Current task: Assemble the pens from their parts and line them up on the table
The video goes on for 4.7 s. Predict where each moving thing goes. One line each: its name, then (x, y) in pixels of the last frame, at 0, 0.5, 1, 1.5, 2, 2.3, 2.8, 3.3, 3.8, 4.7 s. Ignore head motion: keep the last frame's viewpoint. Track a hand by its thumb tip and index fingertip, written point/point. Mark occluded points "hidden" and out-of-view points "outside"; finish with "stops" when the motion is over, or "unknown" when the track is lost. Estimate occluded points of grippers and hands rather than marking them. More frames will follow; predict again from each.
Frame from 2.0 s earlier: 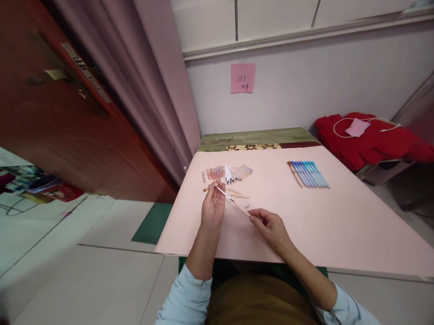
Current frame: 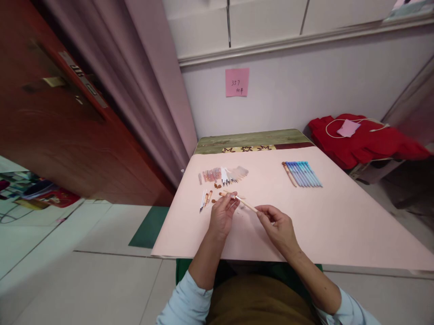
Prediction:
tan upper pen section with brown end: (227, 194) (228, 197) (227, 199) (228, 196) (228, 198) (228, 198) (229, 198) (232, 198) (237, 197) (242, 199)
left hand: (230, 194)/(233, 195) (235, 196)/(238, 198) (234, 197)/(237, 199) (235, 195)/(237, 198) (234, 198)/(238, 200) (233, 199)/(237, 202) (235, 199)/(238, 204) (240, 202)/(243, 206) (248, 203)/(249, 206) (216, 197)/(219, 195)
right hand: (259, 213)/(255, 212) (259, 211)/(260, 207) (258, 211)/(259, 209) (256, 210)/(255, 222) (254, 210)/(253, 223) (247, 216)/(252, 215) (245, 215)/(246, 221) (248, 215)/(246, 222) (250, 217)/(249, 218) (255, 214)/(253, 219)

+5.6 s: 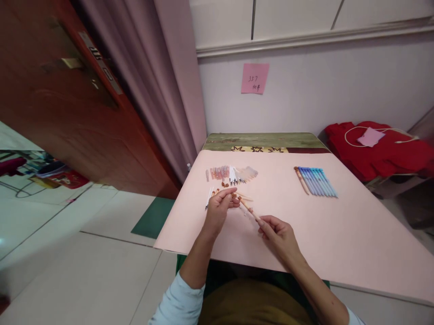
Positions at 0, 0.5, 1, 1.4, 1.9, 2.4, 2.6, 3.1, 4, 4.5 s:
peach pen barrel: (254, 215) (255, 216) (253, 219) (256, 209) (298, 179) (295, 176) (295, 176) (296, 174) (299, 185) (299, 185)
tan upper pen section with brown end: (244, 203) (244, 205) (244, 207) (249, 197) (294, 167) (292, 168) (292, 168) (293, 168) (294, 173) (294, 173)
small brown pen topper: (236, 193) (237, 198) (239, 201) (268, 180) (293, 161) (290, 163) (291, 164) (291, 165) (292, 168) (292, 168)
left hand: (234, 194)/(237, 189) (236, 195)/(234, 193) (241, 197)/(238, 197) (250, 187)/(244, 180) (205, 186)/(199, 181) (195, 195)/(192, 192) (196, 195)/(193, 193) (196, 196)/(193, 194) (196, 198)/(195, 197) (209, 197)/(209, 199)
right hand: (259, 221)/(256, 224) (261, 224)/(258, 224) (258, 228)/(256, 225) (260, 216)/(260, 216) (300, 188)/(299, 190) (299, 186)/(297, 187) (299, 184)/(296, 185) (300, 180)/(299, 185) (255, 190)/(254, 192) (256, 190)/(255, 191)

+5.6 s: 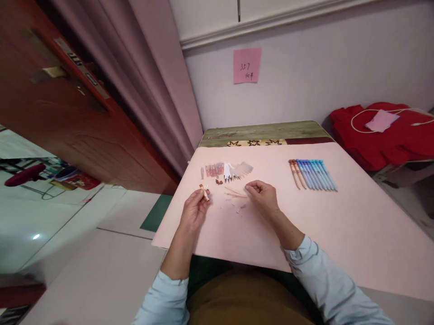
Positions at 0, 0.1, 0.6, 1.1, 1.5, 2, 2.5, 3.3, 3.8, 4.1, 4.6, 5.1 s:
tan upper pen section with brown end: (204, 192) (196, 195) (184, 200) (180, 194) (188, 191) (190, 192) (190, 192) (193, 194) (206, 197) (215, 189) (216, 191) (216, 193)
small translucent clicker part: hidden hidden hidden hidden hidden hidden hidden (218, 197) (215, 198) (226, 188) (222, 193) (219, 194)
left hand: (204, 191)/(205, 190) (195, 194)/(196, 192) (184, 199)/(183, 197) (179, 194)/(178, 191) (188, 192)/(187, 188) (189, 192)/(188, 188) (190, 194)/(189, 190) (194, 195)/(194, 193) (209, 199)/(208, 196) (218, 192)/(218, 190) (216, 193)/(217, 191) (215, 194)/(219, 193)
right hand: (248, 187)/(247, 189) (247, 187)/(247, 190) (246, 190)/(246, 191) (249, 197)/(249, 198) (251, 199)/(251, 200) (236, 198)/(233, 199) (209, 204)/(210, 203) (222, 196)/(219, 195) (217, 196)/(219, 193) (226, 188)/(230, 185) (225, 193)/(226, 193) (219, 196)/(224, 198)

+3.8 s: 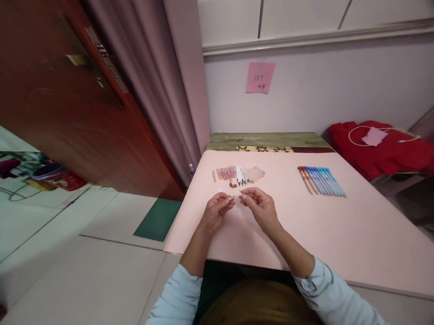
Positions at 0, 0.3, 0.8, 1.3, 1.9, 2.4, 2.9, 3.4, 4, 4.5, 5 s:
tan upper pen section with brown end: (227, 198) (236, 189) (237, 192) (237, 194) (227, 190) (227, 193) (228, 191) (229, 191) (229, 192) (231, 193) (234, 196)
small translucent clicker part: (240, 198) (249, 189) (244, 194) (243, 194) hidden hidden hidden hidden hidden hidden hidden
left hand: (230, 199)/(228, 197) (241, 192)/(238, 191) (237, 193)/(236, 192) (238, 194)/(239, 194) (222, 189)/(224, 190) (225, 190)/(227, 190) (224, 189)/(226, 190) (225, 189)/(228, 191) (225, 190)/(228, 191) (226, 190)/(229, 192) (234, 193)/(237, 193)
right hand: (243, 195)/(243, 193) (251, 188)/(252, 186) (249, 194)/(248, 194) (244, 196)/(247, 199) (266, 202)/(264, 204) (269, 203)/(266, 206) (255, 207)/(253, 207) (259, 203)/(258, 206) (250, 201)/(248, 202) (253, 194)/(251, 197) (244, 195)/(243, 198)

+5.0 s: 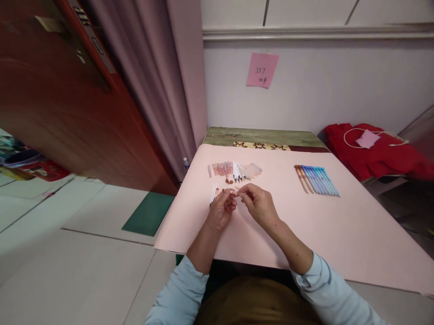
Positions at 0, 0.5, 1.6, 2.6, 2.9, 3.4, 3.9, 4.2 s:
tan upper pen section with brown end: (231, 193) (227, 191) (234, 193) (221, 188) (222, 189) (224, 189) (198, 186) (197, 188)
peach pen barrel: (248, 195) (248, 195) (248, 195) (248, 195) (249, 195) (253, 192) (247, 200) (244, 205)
tiny clear pen insert: (238, 193) (247, 187) (240, 197) hidden hidden hidden hidden hidden
left hand: (230, 190)/(233, 190) (224, 187)/(227, 190) (235, 191)/(237, 195) (217, 187)/(220, 188) (217, 187)/(221, 187) (219, 187)/(222, 188) (192, 186)/(196, 186) (190, 187)/(195, 187)
right hand: (242, 193)/(240, 196) (248, 187)/(248, 190) (245, 199)/(246, 203) (263, 187)/(263, 191) (258, 198)/(256, 197) (262, 198)/(260, 196) (255, 206)/(252, 206) (255, 208)/(251, 208)

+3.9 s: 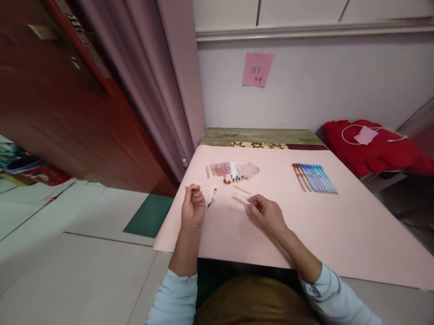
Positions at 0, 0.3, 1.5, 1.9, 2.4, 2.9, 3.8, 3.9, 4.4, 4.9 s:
tan upper pen section with brown end: (195, 188) (194, 190) (197, 190) (210, 187) (219, 189) stops
peach pen barrel: (243, 200) (241, 205) hidden hidden hidden (246, 205) (246, 211) (245, 210) (236, 205) (236, 206)
white pen refill: (212, 196) (212, 196) (223, 195) (240, 180) (228, 196) stops
left hand: (189, 188)/(193, 188) (187, 189)/(191, 189) (193, 188)/(196, 190) (206, 184)/(210, 186) (215, 185)/(220, 187) (213, 184)/(217, 187) stops
right hand: (252, 206)/(249, 206) (252, 209)/(248, 208) (230, 198)/(229, 195) (243, 184)/(243, 187) (226, 190)/(227, 193) (258, 196)/(257, 200) (253, 217)/(249, 216) (251, 216)/(247, 216) (245, 215)/(242, 215) (244, 215)/(242, 216)

